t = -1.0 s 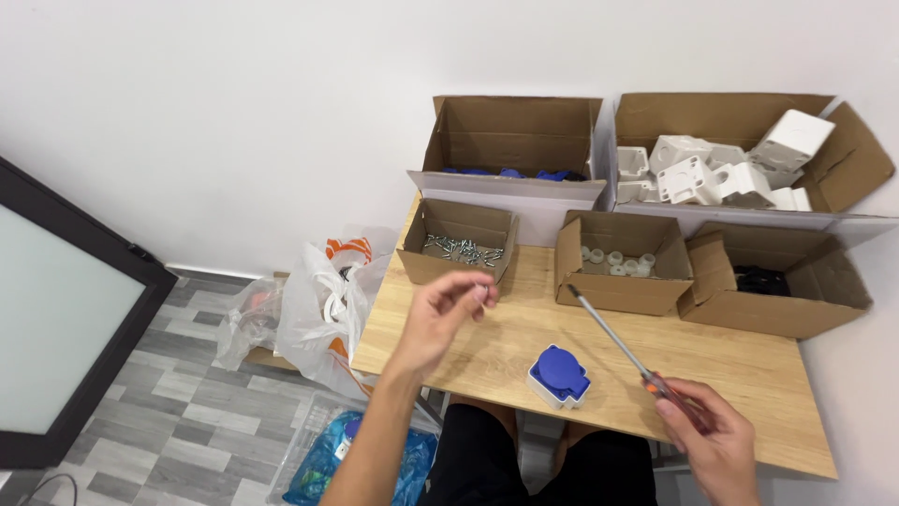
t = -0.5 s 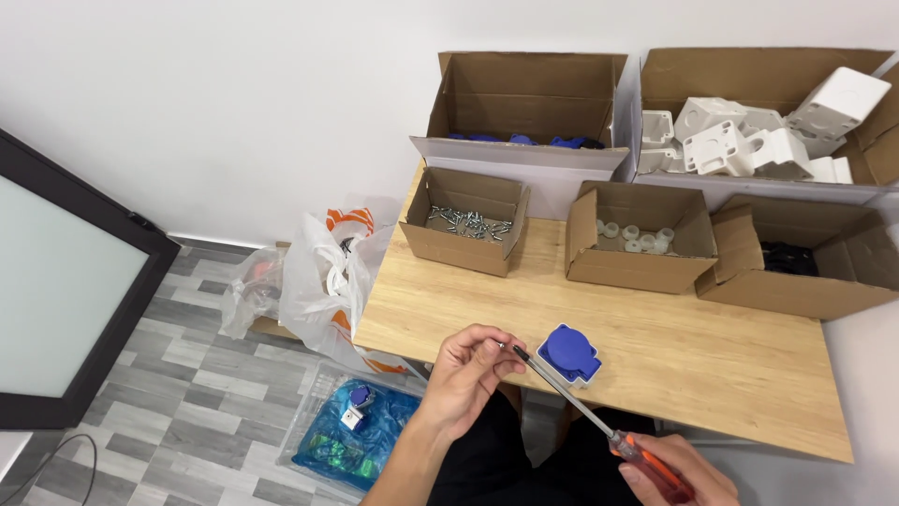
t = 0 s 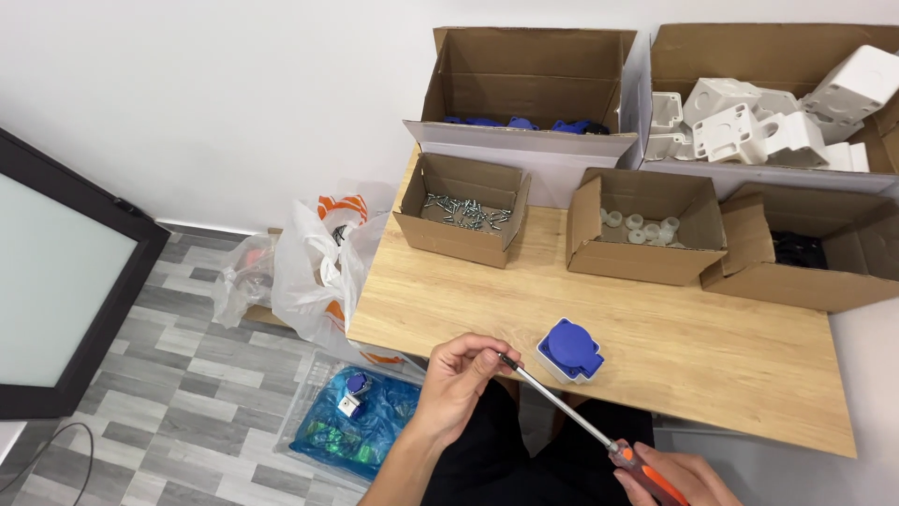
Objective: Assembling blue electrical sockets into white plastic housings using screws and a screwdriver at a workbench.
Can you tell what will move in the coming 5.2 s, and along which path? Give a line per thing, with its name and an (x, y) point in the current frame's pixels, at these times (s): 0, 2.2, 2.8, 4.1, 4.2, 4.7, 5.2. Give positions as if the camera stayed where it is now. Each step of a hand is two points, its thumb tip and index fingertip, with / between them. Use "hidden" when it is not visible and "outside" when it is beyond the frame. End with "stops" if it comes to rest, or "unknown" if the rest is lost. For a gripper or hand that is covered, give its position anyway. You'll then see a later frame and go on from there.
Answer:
orange-handled screwdriver: (615, 448) (761, 432) (757, 404) (650, 323) (647, 321) (652, 319) (653, 326)
blue socket in white housing: (570, 351) (570, 351) (572, 346) (573, 333) stops
small silver screw: (494, 351) (581, 317) (591, 371) (605, 357) (605, 358) (612, 357) (616, 360)
left hand: (498, 355)/(507, 349) (828, 424)/(808, 356) (590, 376)/(601, 320) (598, 363)/(594, 306) stops
right hand: (621, 474)/(631, 444) (857, 492)/(868, 472) (892, 443)/(889, 387) (633, 322)/(695, 256) (627, 320)/(690, 249) (646, 308)/(706, 233) (696, 308)/(685, 239)

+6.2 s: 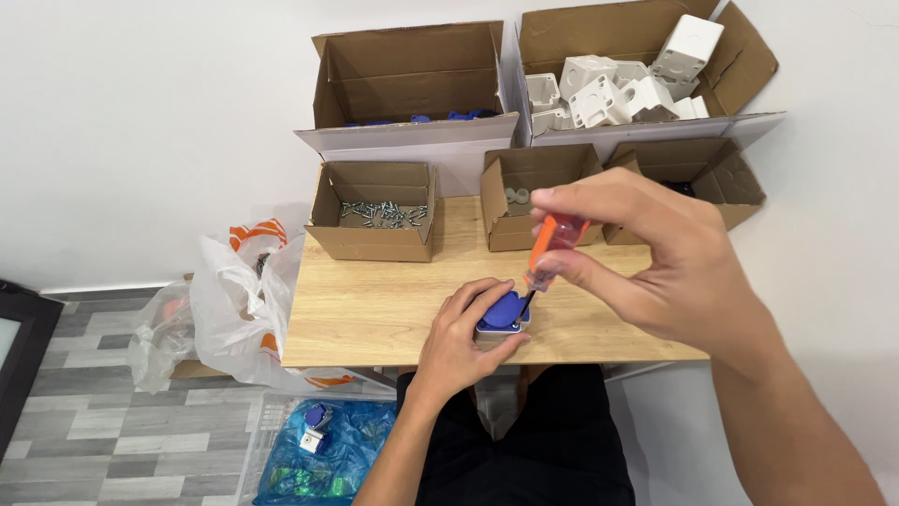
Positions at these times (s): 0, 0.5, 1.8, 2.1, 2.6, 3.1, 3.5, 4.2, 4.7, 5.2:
orange-handled screwdriver: (539, 278) (540, 280) (553, 266) (540, 278) (533, 281) (535, 284) (533, 289) (535, 303) (537, 307) (547, 303)
small silver screw: (517, 323) (518, 321) (523, 325) (519, 328) (521, 329) (523, 330) (524, 334) (528, 350) (529, 370) (526, 380)
right hand: (539, 265)/(539, 202) (563, 252)/(531, 182) (512, 272)/(534, 211) (564, 243)/(522, 194) (520, 246)/(519, 202) (521, 270)/(520, 203) (549, 266)/(512, 198) (542, 288)/(502, 213) (518, 280)/(509, 227) (531, 291)/(534, 193)

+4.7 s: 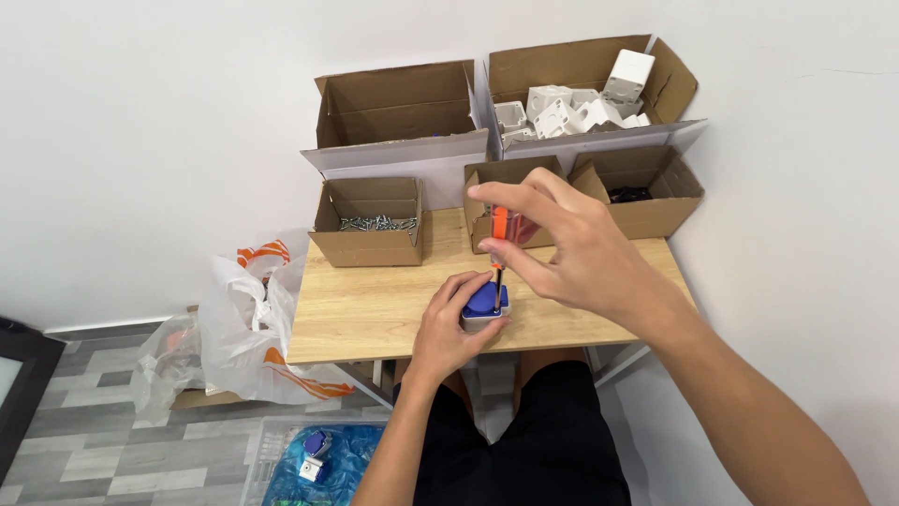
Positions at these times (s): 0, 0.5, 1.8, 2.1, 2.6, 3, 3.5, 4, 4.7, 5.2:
orange-handled screwdriver: (500, 260) (510, 261) (512, 259) (507, 256) (484, 252) (489, 241) (581, 165) (522, 121) (398, 140) (396, 163)
blue socket in white housing: (485, 302) (483, 302) (481, 299) (482, 300) (482, 302) (486, 306) (497, 311) (547, 305) (539, 297) (526, 279)
small silver screw: (497, 312) (500, 338) (492, 326) (481, 315) (468, 287) (484, 291) (496, 278) (535, 258) hidden hidden
left hand: (506, 318)/(492, 272) (505, 319)/(489, 275) (503, 319)/(490, 277) (503, 317)/(488, 275) (502, 316)/(489, 272) (504, 318)/(487, 279) (514, 315)/(497, 282) (550, 306)/(551, 276) (531, 301)/(548, 270) (533, 278)/(537, 252)
right hand: (485, 242)/(473, 195) (498, 253)/(492, 171) (505, 254)/(507, 173) (514, 246)/(502, 171) (487, 259)/(467, 189) (509, 250)/(492, 174) (628, 137)/(602, 118) (553, 95)/(552, 82) (420, 138)/(413, 107) (416, 164)/(404, 130)

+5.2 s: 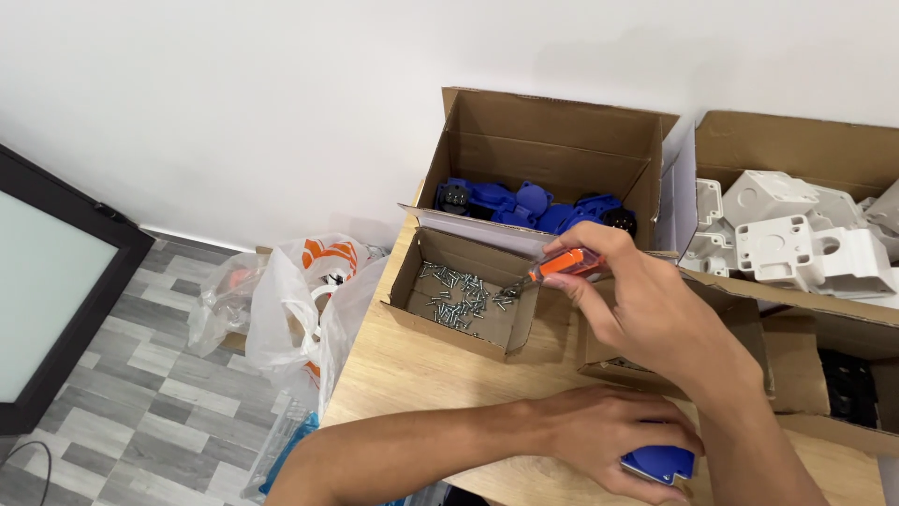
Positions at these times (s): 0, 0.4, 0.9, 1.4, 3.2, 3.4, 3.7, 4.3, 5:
orange-handled screwdriver: (535, 274) (590, 260) outside outside hidden hidden (898, 423) (824, 422) (836, 420)
small silver screw: (500, 295) (510, 285) (603, 212) (630, 196) hidden hidden (740, 422) (770, 448) (796, 453)
left hand: (680, 498)/(696, 452) outside/(719, 474) (752, 294)/(745, 174) (674, 224)/(705, 186) (634, 171)/(640, 178) (699, 212)/(700, 198) (792, 311)/(782, 265) (841, 367)/(830, 349) outside/(729, 412)
right hand: (564, 284)/(564, 234) (638, 268)/(674, 214) outside outside unknown

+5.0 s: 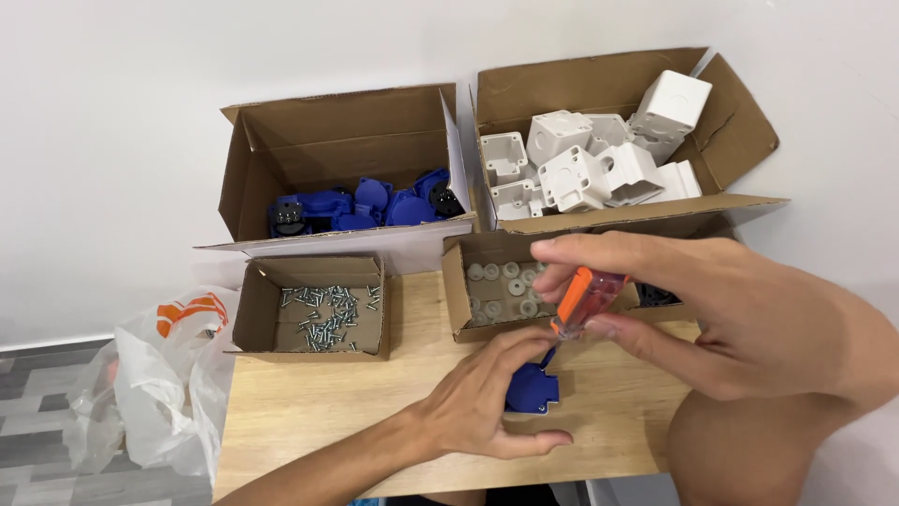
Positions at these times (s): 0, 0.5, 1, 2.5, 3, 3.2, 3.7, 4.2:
left hand: (564, 442)/(546, 340) (553, 427)/(551, 363) (551, 422)/(545, 358) stops
right hand: (605, 326)/(543, 254) (588, 332)/(572, 257) (638, 305)/(575, 263) (622, 318)/(554, 257) (579, 339)/(551, 272) (611, 328)/(551, 262) (586, 353)/(555, 291) (612, 336)/(563, 283)

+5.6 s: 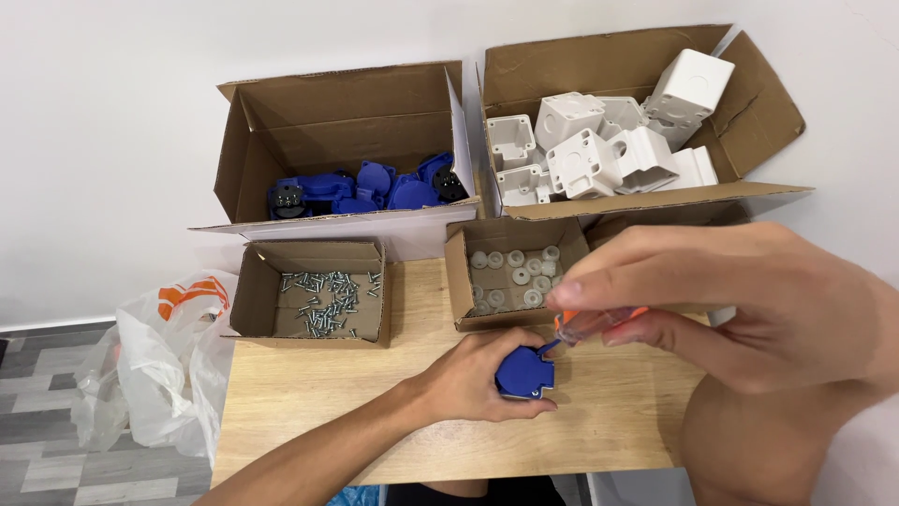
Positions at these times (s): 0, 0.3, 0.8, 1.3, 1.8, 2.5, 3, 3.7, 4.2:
right hand: (634, 316)/(569, 294) (603, 360)/(574, 308) (611, 340)/(567, 308) (630, 337)/(551, 278) (609, 346)/(562, 324) (593, 346)/(558, 303) (631, 301)/(553, 297) (621, 321)/(545, 290) (575, 355)/(568, 297)

